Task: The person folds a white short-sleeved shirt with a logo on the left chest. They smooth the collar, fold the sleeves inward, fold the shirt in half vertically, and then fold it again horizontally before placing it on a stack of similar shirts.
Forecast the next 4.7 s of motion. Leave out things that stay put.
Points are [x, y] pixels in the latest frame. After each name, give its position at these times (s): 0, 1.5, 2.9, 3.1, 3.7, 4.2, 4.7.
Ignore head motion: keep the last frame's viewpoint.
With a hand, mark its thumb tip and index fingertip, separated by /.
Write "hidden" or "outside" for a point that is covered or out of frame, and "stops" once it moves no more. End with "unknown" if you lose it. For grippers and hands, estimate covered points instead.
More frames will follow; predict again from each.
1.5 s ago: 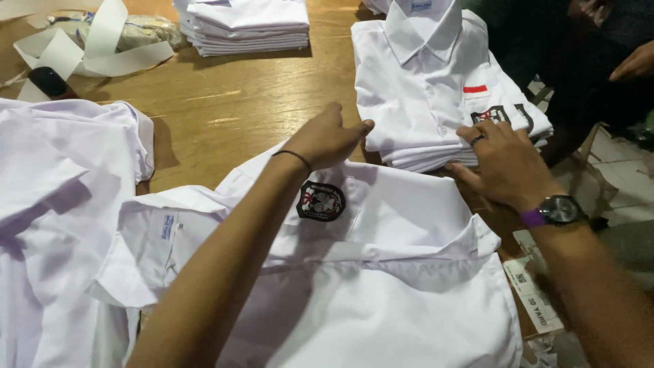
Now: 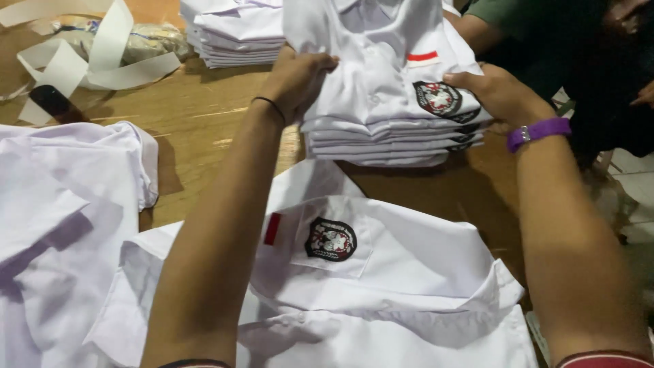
stack of folded white shirts: [386, 77] [253, 80] [253, 105] stops
white short-sleeved shirt with logo: [342, 302] [342, 302] [342, 310] [348, 300] [353, 282] [347, 289] [344, 301]
left hand: [337, 61]/[331, 51] [198, 81]/[183, 84] outside/[88, 289] outside/[83, 333] outside outside outside
right hand: [442, 76]/[436, 80] [311, 92]/[318, 99] [455, 360]/[454, 337] [491, 328]/[491, 312] [543, 367]/[555, 366] outside outside

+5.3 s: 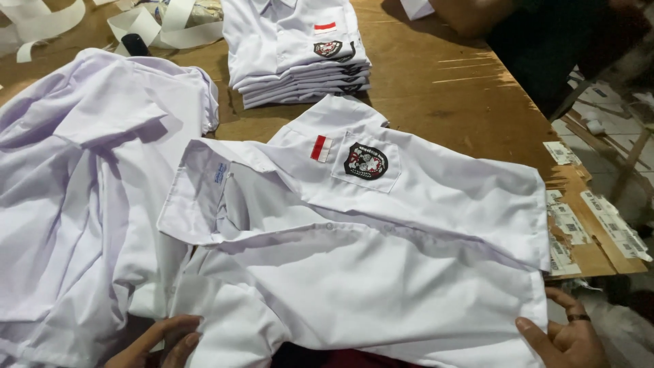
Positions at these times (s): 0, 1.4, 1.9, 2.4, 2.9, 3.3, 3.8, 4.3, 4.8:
white short-sleeved shirt with logo: [358, 237] [359, 233] [362, 214] [364, 224] [355, 237] [360, 239] [364, 226] [359, 218] [361, 211]
left hand: [195, 332]/[195, 321] [168, 202]/[188, 149] [163, 147]/[181, 134] [175, 183]/[197, 173] [183, 135]/[203, 122] [307, 115]/[292, 125] [255, 68]/[256, 76] [257, 101]/[250, 114] [242, 99]/[233, 103]
right hand: [523, 317]/[542, 294] [526, 209]/[538, 202] [560, 170]/[574, 168] [531, 209]/[529, 208] [553, 173]/[538, 182] [507, 149]/[506, 151] [529, 141]/[531, 141] [491, 122]/[492, 117] [493, 116]/[494, 101]

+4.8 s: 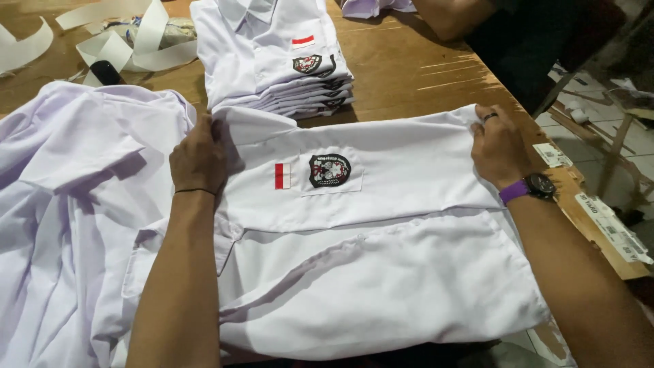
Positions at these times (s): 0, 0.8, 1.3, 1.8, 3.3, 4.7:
left hand: [218, 123]/[210, 128] [217, 128]/[214, 134] [218, 137]/[217, 135] [241, 162]/[216, 129] [175, 267]/[155, 298] [208, 251]/[187, 213]
right hand: [478, 122]/[478, 107] [469, 124]/[475, 120] [469, 130]/[477, 132] [502, 186]/[508, 190] [537, 236]/[521, 228] [499, 223]/[506, 205]

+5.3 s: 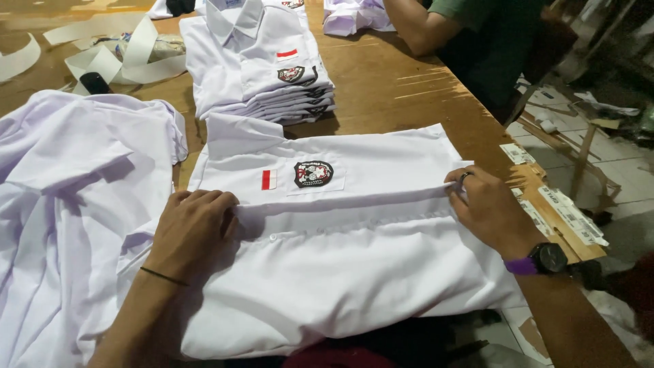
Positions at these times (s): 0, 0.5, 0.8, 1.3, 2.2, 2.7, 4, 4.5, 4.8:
white short-sleeved shirt with logo: [332, 227] [332, 227] [329, 227] [332, 227] [338, 230] [338, 230] [338, 263] [330, 265] [325, 259]
left hand: [238, 219]/[235, 218] [227, 226]/[238, 211] [226, 221]/[245, 210] [229, 238]/[239, 222] [220, 243]/[220, 209] [131, 294]/[99, 251] [187, 236]/[144, 190] [156, 280]/[165, 282] [149, 241]/[149, 242]
right hand: [449, 191]/[447, 182] [460, 182]/[457, 168] [479, 187]/[465, 172] [491, 185]/[492, 184] [504, 206]/[493, 186] [451, 158]/[460, 155] [452, 191]/[452, 164] [313, 132]/[325, 137] [370, 110]/[390, 108]

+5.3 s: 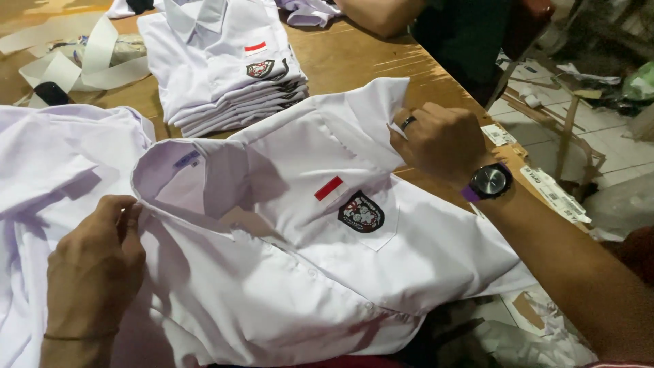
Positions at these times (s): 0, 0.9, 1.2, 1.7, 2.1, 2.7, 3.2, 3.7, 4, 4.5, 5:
white short-sleeved shirt with logo: [317, 256] [315, 256] [314, 258] [316, 259] [315, 261] [316, 261] [316, 261] [315, 260] [297, 251] [318, 221] [335, 225]
left hand: [134, 214]/[131, 210] [150, 226]/[149, 229] [166, 235]/[169, 255] [168, 239]/[160, 260] [166, 232]/[172, 251] [167, 233]/[173, 252] [166, 235]/[174, 249] [169, 242]/[173, 244] [147, 201]/[144, 200] [219, 123]/[205, 129] [242, 124]/[230, 125]
right hand: [391, 126]/[411, 129] [384, 132]/[396, 148] [385, 134]/[403, 157] [377, 147]/[392, 163] [369, 151]/[380, 165] [365, 155]/[382, 171] [365, 156]/[382, 169] [365, 152]/[383, 171] [391, 125]/[406, 132] [460, 120]/[475, 130] [459, 114]/[468, 104]

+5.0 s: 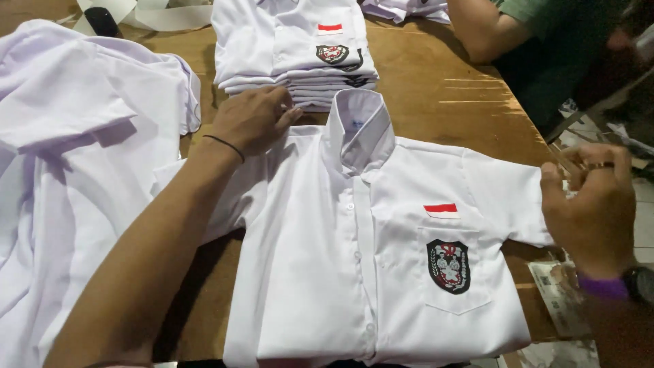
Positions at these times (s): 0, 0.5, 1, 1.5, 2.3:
left hand: [298, 112]/[283, 108] [328, 179]/[328, 142] [348, 166]/[330, 151] [350, 169]/[353, 146] [365, 246]/[379, 236]
right hand: [547, 167]/[562, 159] [369, 164]/[345, 142] [381, 147]/[378, 134] [366, 157]/[362, 146] [373, 153]/[368, 143]

